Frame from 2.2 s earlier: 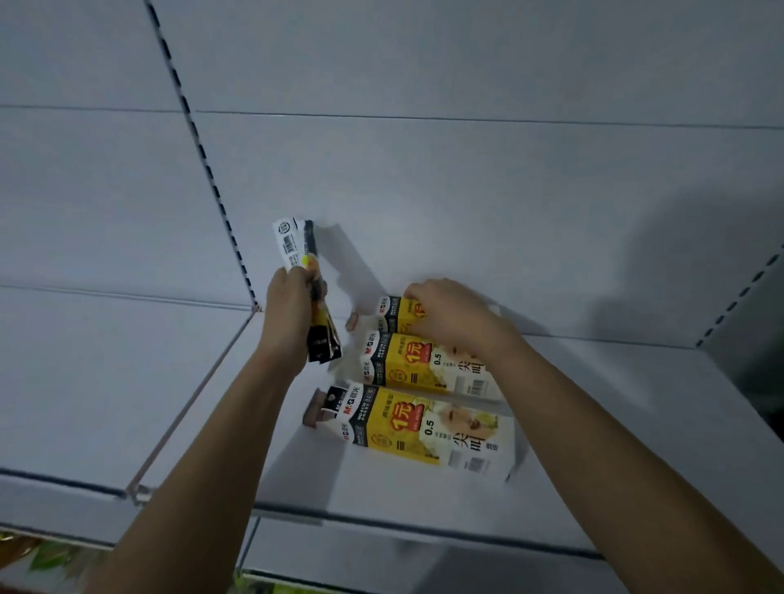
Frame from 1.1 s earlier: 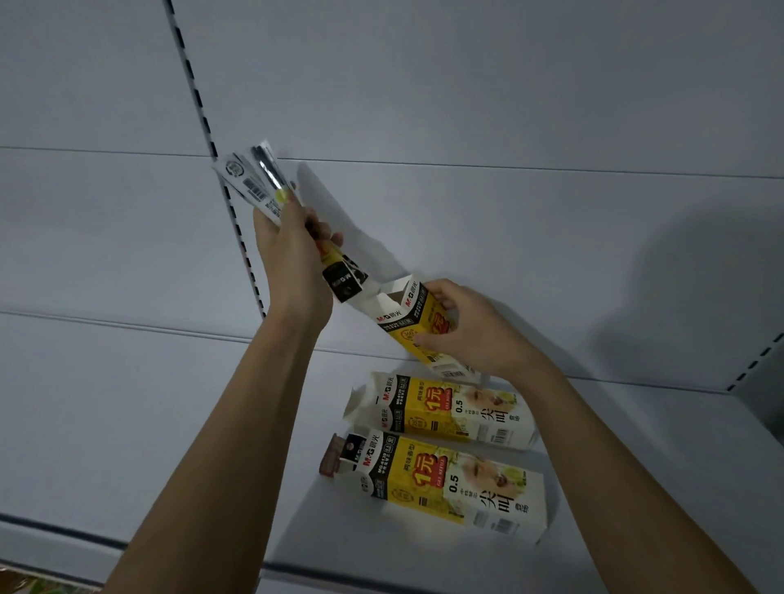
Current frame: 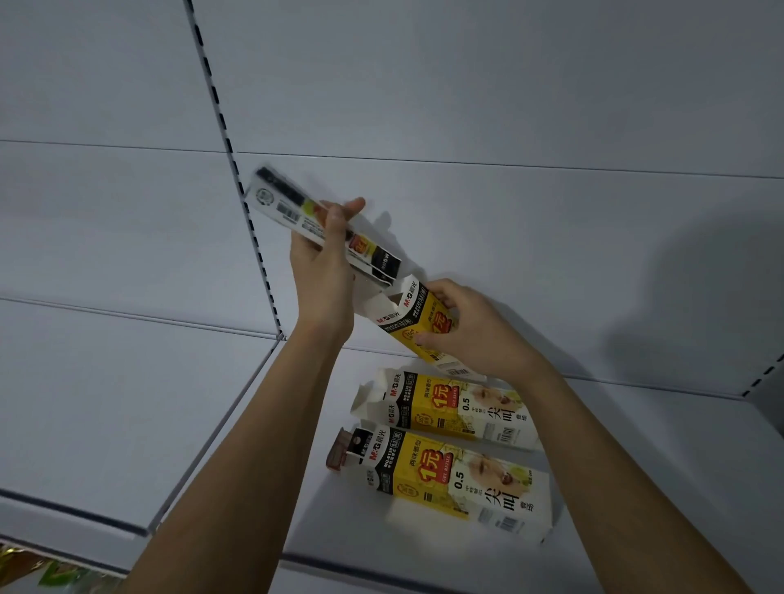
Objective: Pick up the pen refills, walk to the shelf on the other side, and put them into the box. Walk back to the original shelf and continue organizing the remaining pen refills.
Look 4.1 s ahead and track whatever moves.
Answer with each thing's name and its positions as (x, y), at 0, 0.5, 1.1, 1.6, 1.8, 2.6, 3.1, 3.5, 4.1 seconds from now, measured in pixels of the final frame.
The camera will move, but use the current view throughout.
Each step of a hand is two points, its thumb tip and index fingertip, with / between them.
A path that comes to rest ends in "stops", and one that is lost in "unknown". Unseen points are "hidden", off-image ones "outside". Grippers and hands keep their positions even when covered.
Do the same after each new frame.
yellow pen refill box: (423, 327) (425, 328) (430, 333) (441, 351) (441, 361) (441, 408) hidden hidden hidden
bunch of packaged pen refills: (326, 228) (366, 261) hidden hidden hidden hidden hidden hidden hidden
left hand: (338, 209)/(345, 213) (412, 282)/(378, 266) (372, 291)/(377, 300) (403, 338)/(403, 331) (389, 343)/(396, 335) outside outside outside outside
right hand: (413, 335)/(412, 295) (411, 338)/(409, 300) (415, 347)/(415, 307) (431, 362)/(427, 327) (427, 359)/(430, 332) (195, 551)/(193, 542) outside outside outside

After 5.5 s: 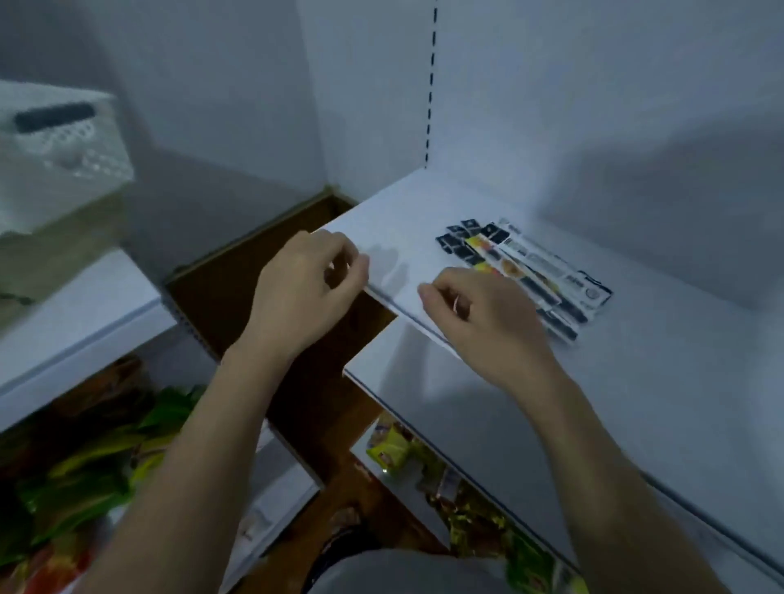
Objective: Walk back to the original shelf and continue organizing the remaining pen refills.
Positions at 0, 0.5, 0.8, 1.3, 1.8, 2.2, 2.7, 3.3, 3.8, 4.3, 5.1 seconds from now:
bunch of packaged pen refills: (524, 272) (524, 272) (532, 249) (492, 232) (493, 246) (483, 236) (464, 183) (477, 210) (464, 205) (466, 207) (470, 254)
left hand: (363, 258)/(353, 272) (497, 266)/(509, 254) (497, 253)/(502, 227) (461, 226)/(488, 213) (491, 246)/(497, 225) (497, 243)/(508, 207) (484, 192)/(470, 196) (503, 187)/(493, 209) (488, 196)/(478, 208) (474, 190)/(479, 188) (473, 265)/(473, 243)
right hand: (424, 284)/(445, 316) (553, 264)/(563, 258) (578, 259)/(577, 256) (551, 235)/(528, 241) (508, 272)/(523, 252) (528, 261)/(521, 247) (544, 259)/(555, 255) (495, 220)/(489, 218) (521, 237)/(523, 240) (514, 233)/(505, 239) (512, 271)/(511, 263)

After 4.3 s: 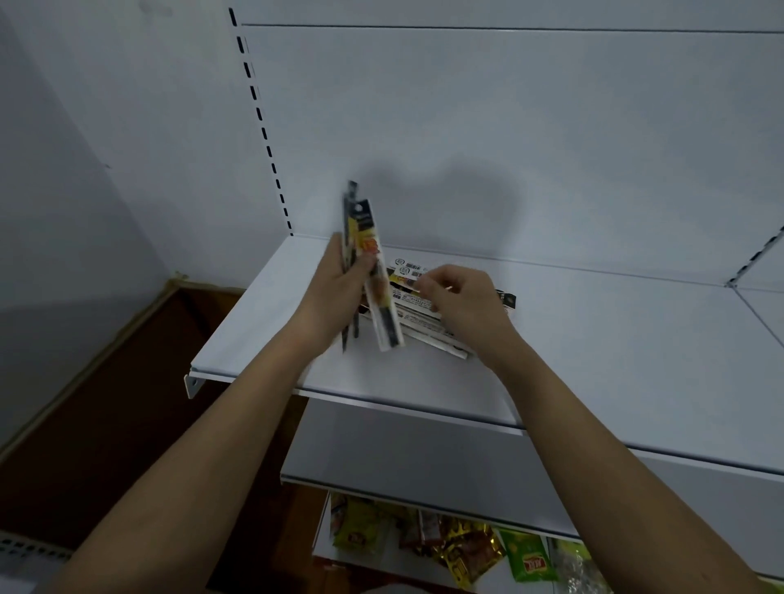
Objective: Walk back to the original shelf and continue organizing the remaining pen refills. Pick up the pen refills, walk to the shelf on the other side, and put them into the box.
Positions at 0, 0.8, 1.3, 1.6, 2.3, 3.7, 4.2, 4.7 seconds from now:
bunch of packaged pen refills: (368, 269) (385, 310) (386, 311) (383, 299) (657, 545) hidden hidden outside
left hand: (369, 251)/(374, 248) (391, 318)/(384, 299) (387, 319)/(388, 295) (381, 301)/(387, 277) (708, 528)/(724, 560) unknown
right hand: (421, 278)/(416, 286) (432, 312)/(426, 305) (429, 287)/(407, 279) (450, 272)/(433, 269) outside unknown

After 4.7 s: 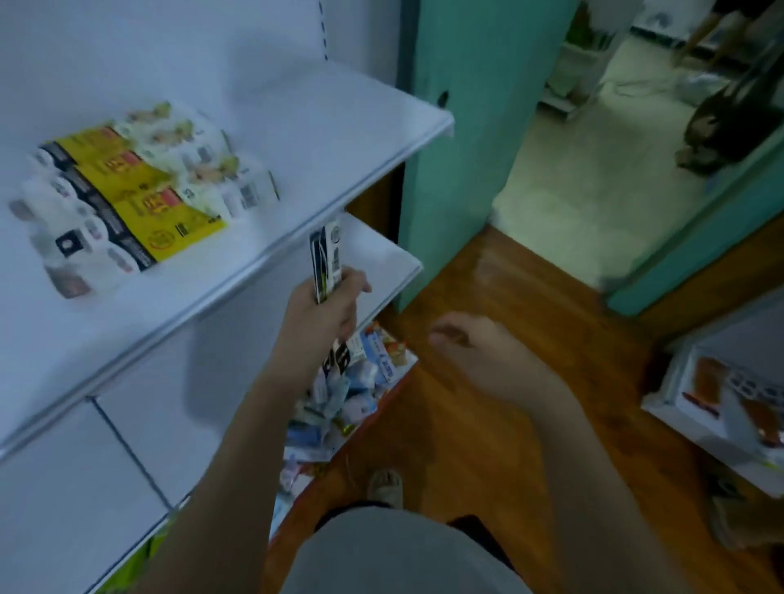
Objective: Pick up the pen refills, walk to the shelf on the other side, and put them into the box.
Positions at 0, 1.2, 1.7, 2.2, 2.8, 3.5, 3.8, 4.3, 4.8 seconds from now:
yellow pen refill box: (104, 138) (100, 150) (52, 132) (29, 106) (28, 111) (30, 116) (43, 140) (46, 120) (120, 145)
bunch of packaged pen refills: (330, 294) outside outside outside hidden hidden hidden hidden hidden
left hand: (356, 271)/(362, 295) outside outside outside outside outside outside outside outside
right hand: (427, 327)/(422, 333) (66, 117)/(39, 105) (32, 125)/outside outside outside (9, 101)/outside (18, 131)/outside (38, 120)/outside (92, 137)/(52, 113)

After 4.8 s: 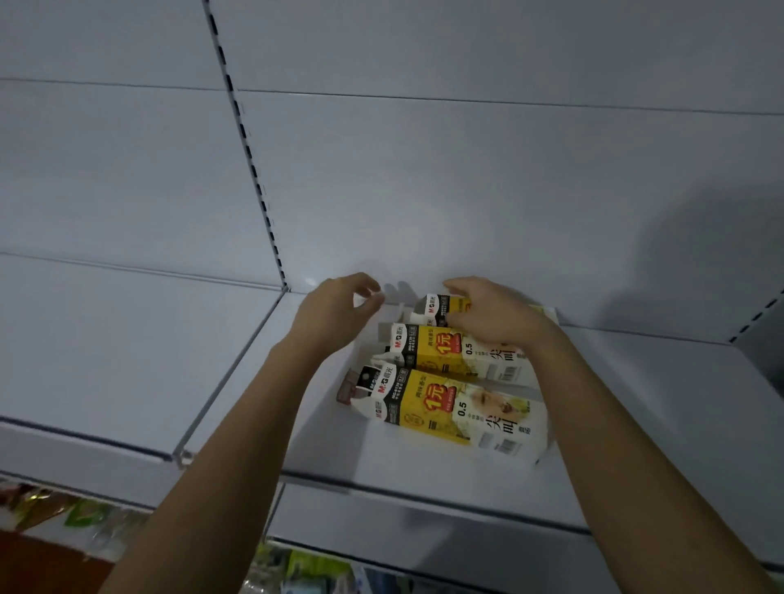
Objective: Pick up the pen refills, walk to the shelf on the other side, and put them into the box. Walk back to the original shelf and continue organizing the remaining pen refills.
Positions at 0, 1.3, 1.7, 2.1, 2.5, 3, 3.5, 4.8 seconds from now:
left hand: (381, 291)/(379, 288) outside outside outside outside outside outside outside
right hand: (446, 312)/(441, 282) outside outside outside outside outside outside outside

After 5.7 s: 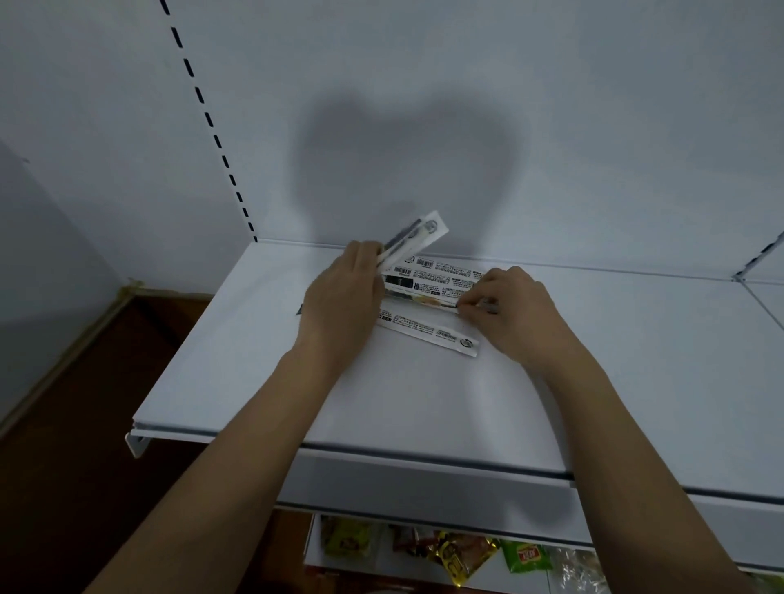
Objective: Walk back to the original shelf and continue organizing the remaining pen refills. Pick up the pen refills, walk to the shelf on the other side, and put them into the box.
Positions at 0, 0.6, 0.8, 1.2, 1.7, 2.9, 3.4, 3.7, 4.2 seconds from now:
bunch of packaged pen refills: (385, 255) (410, 279) (410, 297) (660, 365) outside outside outside outside outside
left hand: (373, 269)/(375, 254) (398, 297)/(402, 271) (418, 315)/(428, 277) (676, 402)/(648, 402) outside outside outside outside outside
right hand: (462, 307)/(456, 307) (479, 247)/(455, 238) (467, 270)/(434, 274) (762, 518)/(699, 500) unknown

